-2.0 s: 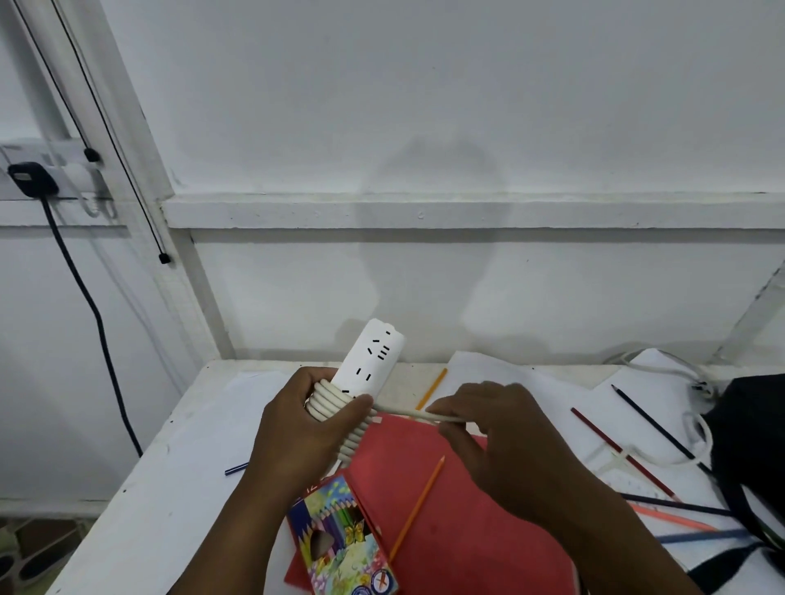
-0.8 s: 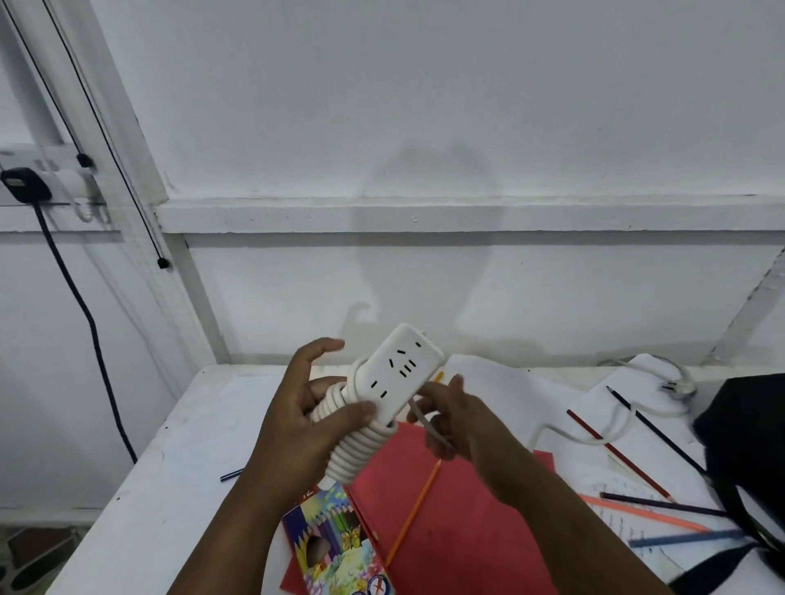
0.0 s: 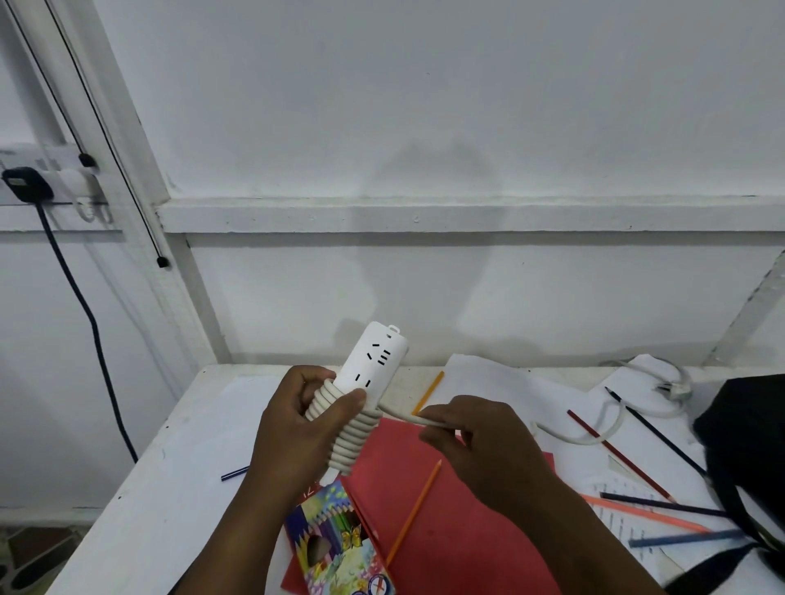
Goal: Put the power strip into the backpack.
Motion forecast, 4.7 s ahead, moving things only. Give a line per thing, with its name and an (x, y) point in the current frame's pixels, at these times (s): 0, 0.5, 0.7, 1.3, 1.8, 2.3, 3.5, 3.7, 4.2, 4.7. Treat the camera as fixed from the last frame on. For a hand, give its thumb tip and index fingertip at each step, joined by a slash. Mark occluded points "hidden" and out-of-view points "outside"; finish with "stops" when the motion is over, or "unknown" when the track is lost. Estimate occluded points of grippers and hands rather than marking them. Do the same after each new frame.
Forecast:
white power strip with cord: (353, 401) (351, 402) (362, 406) (396, 447) (395, 441) (387, 416) (474, 419) (510, 418) (485, 428) (500, 424)
left hand: (360, 395)/(338, 381) (360, 395)/(336, 381) (374, 403)/(351, 386) (428, 457)/(398, 416) (406, 446)/(387, 405) (390, 412)/(382, 379) (488, 413)/(470, 392) (521, 412)/(503, 390) (532, 412)/(526, 388) (517, 417)/(506, 398)
right hand: (421, 427)/(414, 413) (435, 419)/(421, 409) (430, 408)/(416, 405) (416, 422)/(424, 395) (468, 379)/(443, 382) (446, 423)/(434, 436) (539, 497)/(521, 473) (579, 446)/(564, 434) (595, 369)/(600, 371) (599, 356)/(610, 346)

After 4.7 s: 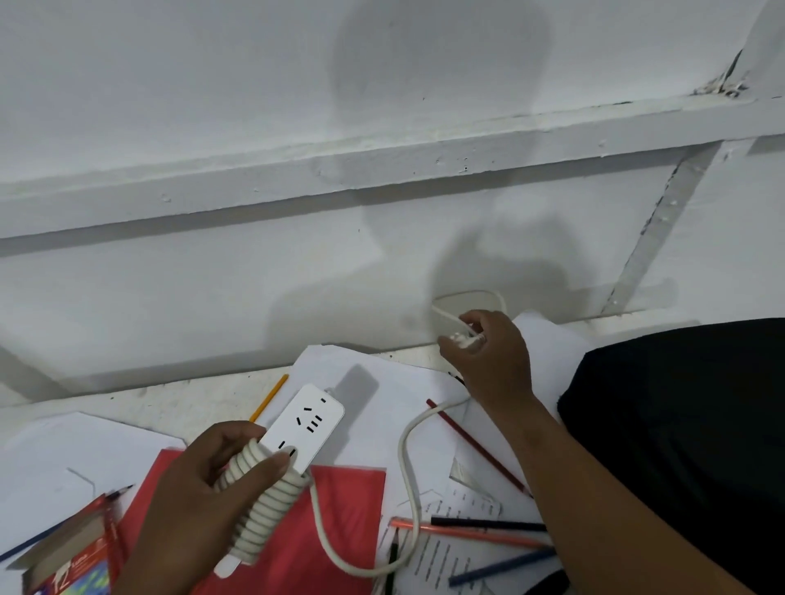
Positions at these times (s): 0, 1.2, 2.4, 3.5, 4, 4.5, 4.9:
white power strip with cord: (276, 476) outside outside outside outside outside outside
left hand: (287, 469)/(274, 445) outside outside outside outside outside outside
right hand: (443, 343)/(458, 327) (274, 553)/(312, 494) outside outside outside (46, 551)/(6, 550) outside

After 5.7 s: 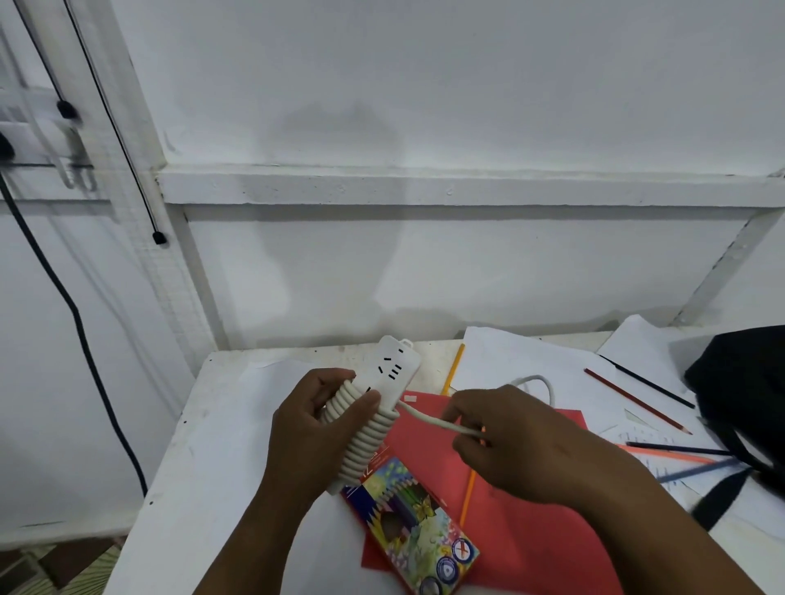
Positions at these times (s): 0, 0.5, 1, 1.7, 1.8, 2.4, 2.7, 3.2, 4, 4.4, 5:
white power strip with cord: (367, 415) (377, 428) (383, 432) (374, 415) (374, 415) (378, 413) (379, 421) (370, 420) (332, 378) (333, 387) (351, 400)
left hand: (371, 397)/(353, 380) (391, 424)/(375, 390) (395, 420)/(385, 385) (370, 405)/(351, 364) (373, 403)/(351, 356) (372, 389)/(365, 366) (375, 391)/(369, 372) (379, 389)/(363, 370) (333, 351)/(311, 337) (351, 366)/(323, 341) (373, 377)/(350, 349)
right hand: (454, 433)/(440, 428) (430, 391)/(426, 373) (407, 395)/(398, 350) (409, 387)/(400, 415) (409, 395)/(405, 407) (410, 405)/(402, 400) (416, 407)/(406, 405) (409, 411)/(399, 396) (430, 358)/(409, 354) (406, 338)/(381, 337) (364, 347)/(369, 341)

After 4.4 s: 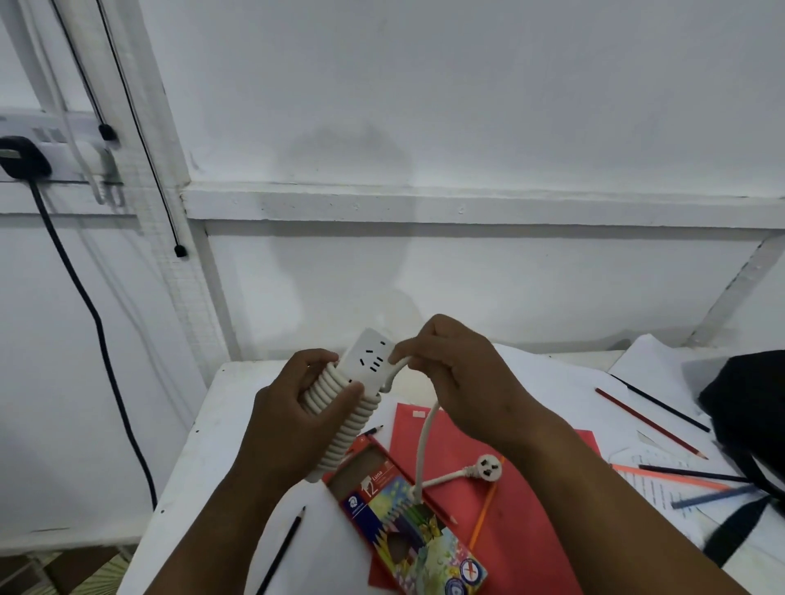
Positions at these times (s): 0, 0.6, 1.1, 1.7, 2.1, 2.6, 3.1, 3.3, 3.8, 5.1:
white power strip with cord: (346, 401) (363, 415) (368, 431) (375, 425) (353, 411) (317, 400) (333, 403) (356, 416) (375, 435) (371, 440)
left hand: (364, 381)/(337, 356) (386, 393)/(363, 365) (387, 414)/(364, 389) (374, 405)/(363, 349) (347, 384)/(349, 370) (310, 372)/(302, 351) (338, 388)/(325, 357) (376, 406)/(350, 362) (388, 426)/(378, 375) (358, 383)/(375, 375)
right hand: (418, 355)/(393, 353) (377, 363)/(383, 357) (425, 369)/(412, 354) (420, 404)/(396, 398) (412, 413)/(412, 409) (444, 379)/(431, 386) (420, 354)/(403, 364) (413, 353)/(392, 356) (412, 354)/(402, 359) (394, 404)/(387, 389)

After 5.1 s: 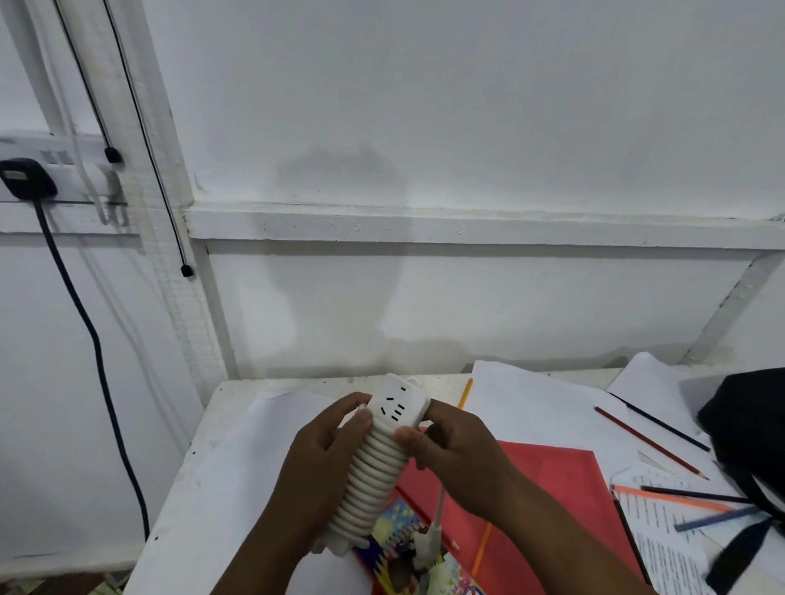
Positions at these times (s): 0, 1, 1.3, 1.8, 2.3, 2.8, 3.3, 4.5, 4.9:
white power strip with cord: (374, 464) (349, 448) (368, 470) (450, 526) (589, 507) (631, 505) (607, 535) outside outside
black backpack: (748, 429) (748, 429) (748, 429) (748, 429) (748, 429) (748, 429) (748, 429) (748, 429) (745, 459)
left hand: (362, 405)/(378, 397) (353, 408)/(347, 388) (390, 432)/(380, 416) (488, 517)/(446, 429) (622, 479)/(541, 389) (629, 462)/(553, 403) (575, 478)/(583, 445) outside outside
right hand: (398, 427)/(390, 412) (433, 469)/(418, 469) (443, 485)/(420, 475) (458, 454)/(468, 440) (614, 427)/(576, 434) (635, 450)/(602, 421) (619, 478)/(610, 429) outside outside

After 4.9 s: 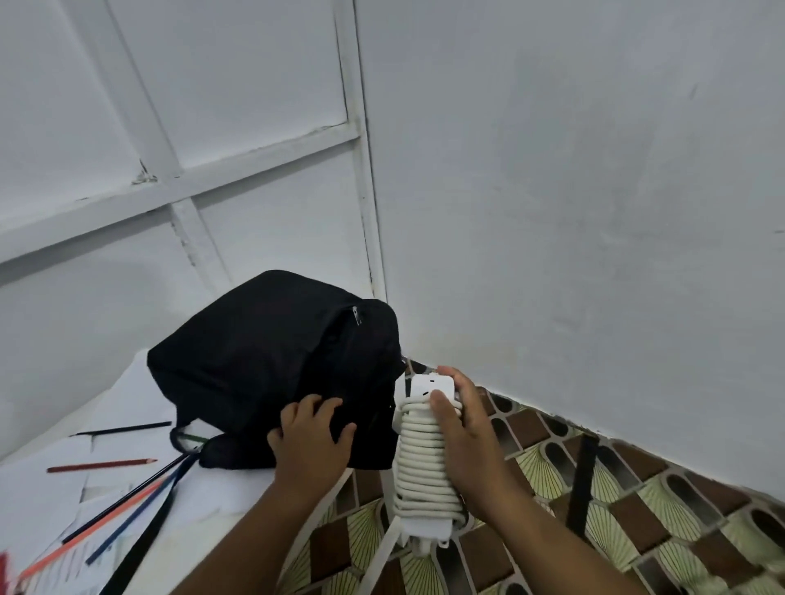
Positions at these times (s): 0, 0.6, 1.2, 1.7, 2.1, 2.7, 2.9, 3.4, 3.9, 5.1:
white power strip with cord: (428, 460) (354, 417) (335, 382) (300, 369) (287, 402) (278, 392) (266, 392) (272, 390) (259, 390) (263, 398)
black backpack: (282, 368) (283, 376) (300, 393) (309, 390) (303, 386) (301, 391) (300, 392) (300, 392) (301, 390) (306, 385)
left hand: (351, 423)/(339, 401) (228, 351)/(250, 346) (273, 378)/(261, 337) (226, 330)/(231, 294) (229, 342)/(233, 305) (235, 340)/(237, 304) (235, 344)/(238, 307) (232, 345)/(235, 308) (223, 346)/(226, 310) (238, 361)/(239, 322)
right hand: (434, 393)/(433, 371) (358, 357)/(357, 339) (331, 331)/(325, 318) (281, 326)/(274, 312) (254, 362)/(268, 363) (273, 416)/(267, 361) (259, 409)/(260, 365) (296, 426)/(276, 374) (281, 415)/(269, 375) (272, 422)/(271, 383)

